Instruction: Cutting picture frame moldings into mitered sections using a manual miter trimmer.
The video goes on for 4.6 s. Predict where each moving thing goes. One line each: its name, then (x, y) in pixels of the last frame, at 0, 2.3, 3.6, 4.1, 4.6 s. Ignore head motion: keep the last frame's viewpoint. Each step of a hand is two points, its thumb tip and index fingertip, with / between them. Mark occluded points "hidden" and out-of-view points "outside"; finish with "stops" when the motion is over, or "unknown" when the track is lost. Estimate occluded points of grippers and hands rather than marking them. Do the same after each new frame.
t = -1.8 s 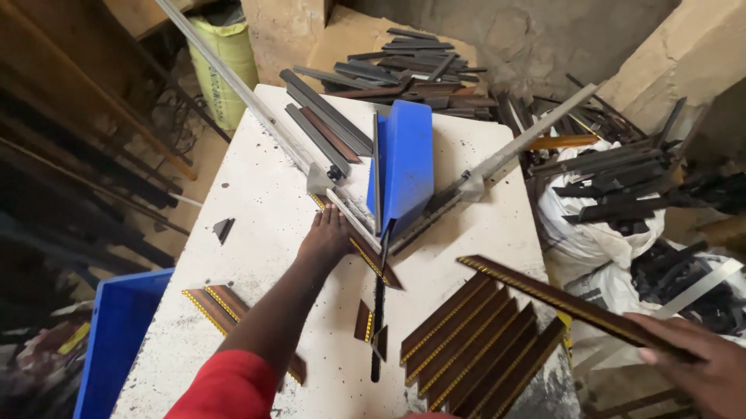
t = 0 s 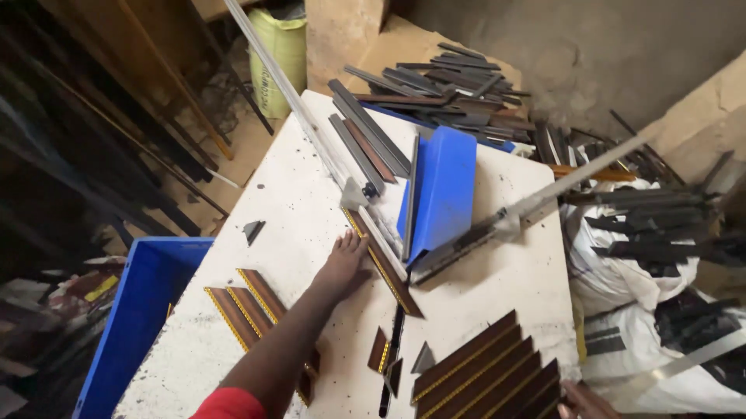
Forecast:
brown gold-edged molding piece: (384, 263) outside stops
brown gold-edged molding piece: (463, 355) (383, 277) outside stops
brown gold-edged molding piece: (471, 369) (471, 369) (395, 327) (382, 303) (381, 294)
left hand: (370, 272)/(367, 236) (371, 278)/(367, 243) (349, 357)/(333, 321) (363, 298)/(373, 266) (373, 291)/(360, 249)

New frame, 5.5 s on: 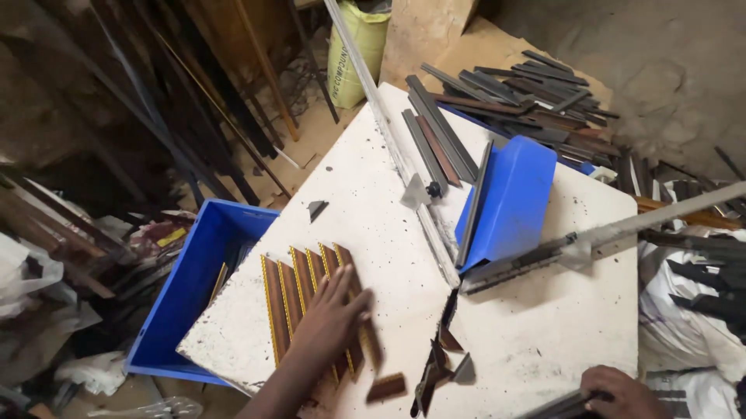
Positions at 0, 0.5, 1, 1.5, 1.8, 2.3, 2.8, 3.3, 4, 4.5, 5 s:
brown gold-edged molding piece: (557, 406) (433, 289) (466, 274) (461, 275) (466, 297) (362, 307) (337, 330) stops
brown gold-edged molding piece: outside outside outside outside outside (494, 322) (453, 282) (459, 304) (430, 302) (352, 334) (343, 319)
brown gold-edged molding piece: outside outside outside outside outside outside outside outside (528, 398) (499, 343) (429, 292)
left hand: (375, 313)/(376, 289) (431, 303)/(421, 268) (432, 266)/(445, 234) (446, 264)/(440, 218) (447, 275)/(443, 226) (394, 315)/(390, 285) (438, 277)/(444, 249) (439, 283)/(436, 237) (448, 291)/(429, 255) (412, 337)/(404, 302) (427, 280)/(429, 251)
right hand: (584, 400)/(585, 387) (519, 348)/(516, 324) unknown

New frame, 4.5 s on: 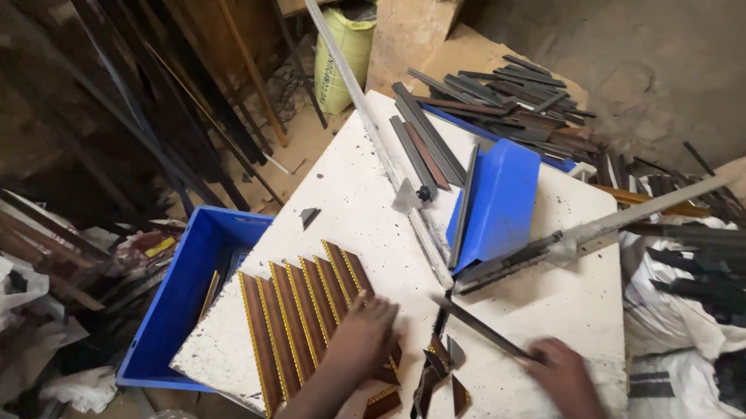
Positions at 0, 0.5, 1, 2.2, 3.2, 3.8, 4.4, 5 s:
brown gold-edged molding piece: (367, 300) (361, 286) stops
brown gold-edged molding piece: (484, 329) (422, 279) (436, 273) (382, 309) stops
brown gold-edged molding piece: outside outside outside (446, 326) (427, 280) (430, 265) (372, 310) (348, 307)
brown gold-edged molding piece: hidden hidden hidden hidden hidden outside (508, 344) (412, 284)
left hand: (402, 332)/(393, 300) (412, 280)/(414, 253) (418, 273)/(414, 229) (409, 317)/(401, 284) (397, 276)/(411, 242) (416, 266)/(408, 217) (371, 309)/(372, 284) (409, 293)/(407, 265)
right hand: (530, 368)/(535, 358) (553, 408)/(548, 395) outside (479, 366)/(482, 343) outside outside (544, 381)/(546, 355) outside/(541, 407)

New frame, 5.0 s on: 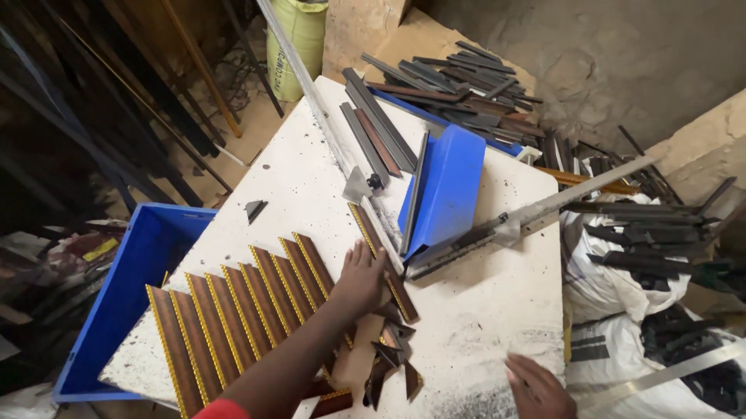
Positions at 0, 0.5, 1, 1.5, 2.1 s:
brown gold-edged molding piece: (385, 263) (388, 258) (388, 249) (334, 268) hidden
left hand: (383, 272)/(378, 246) (385, 267)/(375, 218) (382, 249)/(370, 207) (300, 302)/(281, 272) (290, 274)/(245, 247)
right hand: (510, 374)/(511, 362) (555, 390)/(554, 376) (577, 404)/(572, 385) (430, 335)/(423, 322) (291, 310)/(298, 288)

